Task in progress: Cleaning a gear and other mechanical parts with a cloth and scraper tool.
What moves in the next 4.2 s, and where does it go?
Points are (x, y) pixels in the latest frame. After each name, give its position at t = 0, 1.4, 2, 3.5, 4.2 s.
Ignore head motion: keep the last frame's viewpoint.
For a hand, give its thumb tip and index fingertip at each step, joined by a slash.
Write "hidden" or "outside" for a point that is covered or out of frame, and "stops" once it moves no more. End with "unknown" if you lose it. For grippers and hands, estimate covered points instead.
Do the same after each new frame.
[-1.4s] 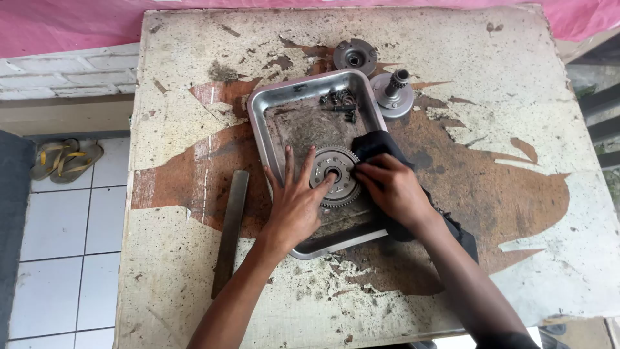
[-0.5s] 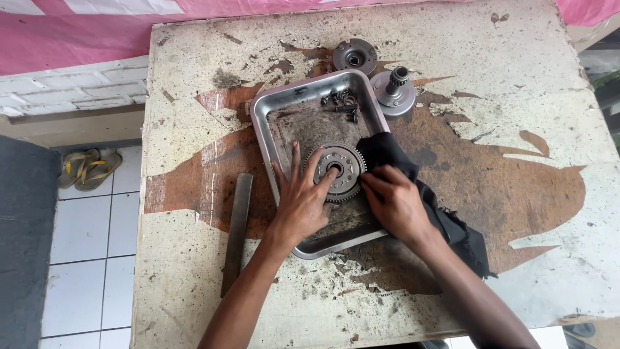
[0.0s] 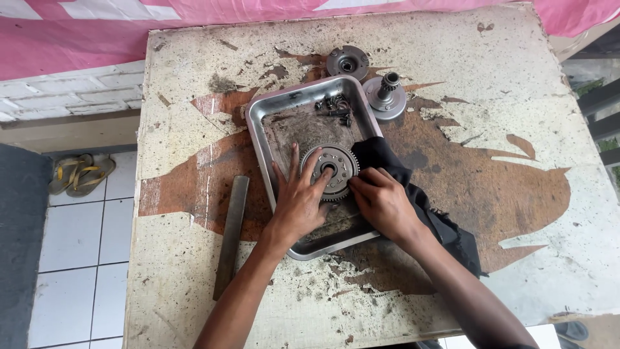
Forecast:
right hand: (354, 188)/(350, 185) (357, 173)/(356, 165) (357, 183)/(353, 174) (358, 181)/(354, 173) (348, 146)/(347, 142)

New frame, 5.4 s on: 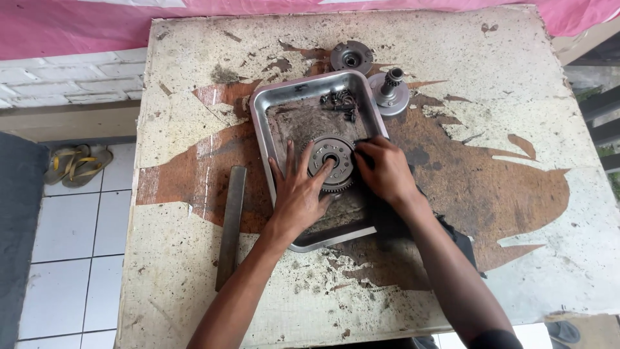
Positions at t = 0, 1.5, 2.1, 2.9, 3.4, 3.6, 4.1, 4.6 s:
black cloth: (399, 218) (423, 209) (410, 208) (422, 212) (410, 206) (414, 205) (413, 203) (407, 205)
left hand: (328, 196)/(331, 163) (323, 203)/(329, 169) (323, 202)/(324, 171) stops
right hand: (358, 160)/(355, 150) (357, 181)/(355, 173) (341, 201)/(340, 192) (367, 175)/(367, 168) (340, 201)/(338, 190) (349, 179)/(350, 171) (352, 176)/(356, 168) (339, 201)/(339, 192)

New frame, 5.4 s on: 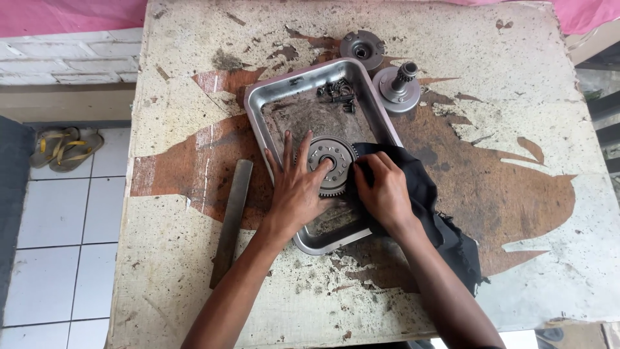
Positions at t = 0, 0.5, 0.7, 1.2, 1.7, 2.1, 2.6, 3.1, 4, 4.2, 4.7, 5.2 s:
black cloth: (422, 204) (424, 203) (421, 202) (421, 202) (418, 211) (424, 214) (404, 210) (414, 180) (445, 164) (449, 176) (427, 201) (423, 202)
right hand: (356, 169)/(358, 163) (361, 180)/(355, 164) (360, 179)/(358, 163) (358, 176)/(358, 164) (352, 183)/(351, 173) (357, 180)/(356, 169) (380, 160)/(382, 151) (448, 129)/(454, 119) (499, 129)/(485, 141) (527, 142)/(517, 149) (365, 175)/(368, 174) (359, 188)/(365, 183)

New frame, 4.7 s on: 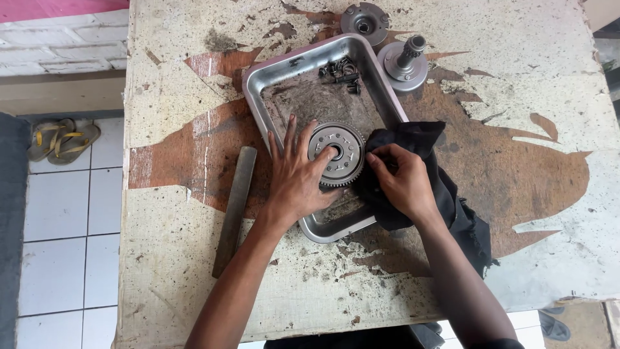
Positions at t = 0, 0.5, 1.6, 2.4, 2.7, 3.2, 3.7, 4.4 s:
black cloth: (434, 184) (429, 186) (436, 190) (410, 194) (417, 195) (431, 184) (434, 185) (400, 189)
right hand: (369, 159)/(371, 158) (363, 173)/(369, 167) (367, 164)/(369, 162) (367, 154)/(367, 151) (370, 159)/(370, 153) (372, 177)/(369, 174) (371, 169)/(371, 169) (367, 146)/(365, 142)

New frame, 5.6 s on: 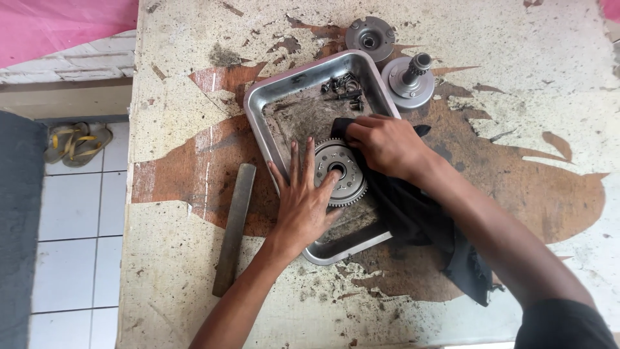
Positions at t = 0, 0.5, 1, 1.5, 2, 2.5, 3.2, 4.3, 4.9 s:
black cloth: (412, 208) (405, 215) (405, 210) (407, 210) (410, 219) (401, 215) (408, 219) stops
left hand: (338, 207)/(336, 180) (338, 207)/(337, 178) (338, 207)/(336, 178) (336, 207)/(335, 177) (345, 212)/(346, 174) (342, 210)/(339, 179) (342, 209)/(342, 177) (348, 208)/(340, 175) (326, 213)/(325, 163)
right hand: (354, 141)/(359, 141) (375, 174)/(378, 167) (357, 148)/(362, 143) (342, 133)/(347, 130) (385, 179)/(389, 172) (354, 140)/(354, 139) (385, 185)/(384, 179) (376, 181)/(378, 179) (373, 184)/(381, 176)

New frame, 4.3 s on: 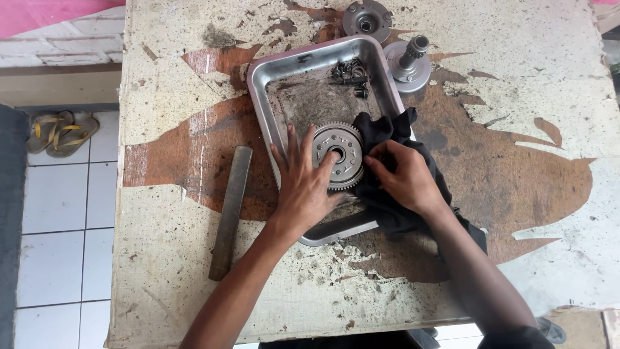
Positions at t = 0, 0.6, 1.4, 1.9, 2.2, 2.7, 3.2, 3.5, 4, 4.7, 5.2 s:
black cloth: (399, 199) (401, 198) (400, 196) (408, 196) (402, 195) (407, 186) (416, 184) (405, 187) (401, 197) (397, 195) (396, 195)
left hand: (342, 191)/(335, 158) (321, 196)/(319, 144) (334, 189)/(336, 160) (334, 190)/(335, 160) (337, 189)/(334, 158) (340, 190)/(337, 157) (352, 194)/(336, 152) (348, 194)/(336, 153) (343, 194)/(335, 154) (339, 189)/(336, 160) (337, 189)/(334, 159)
right hand: (370, 163)/(373, 162) (367, 166)/(376, 159) (370, 164)/(373, 176) (363, 144)/(371, 146) (372, 166)/(377, 170) (366, 176)/(371, 161) (373, 183)/(379, 167) (382, 172)/(374, 164) (369, 167)/(369, 158) (373, 166)/(374, 172) (371, 166)/(373, 171)

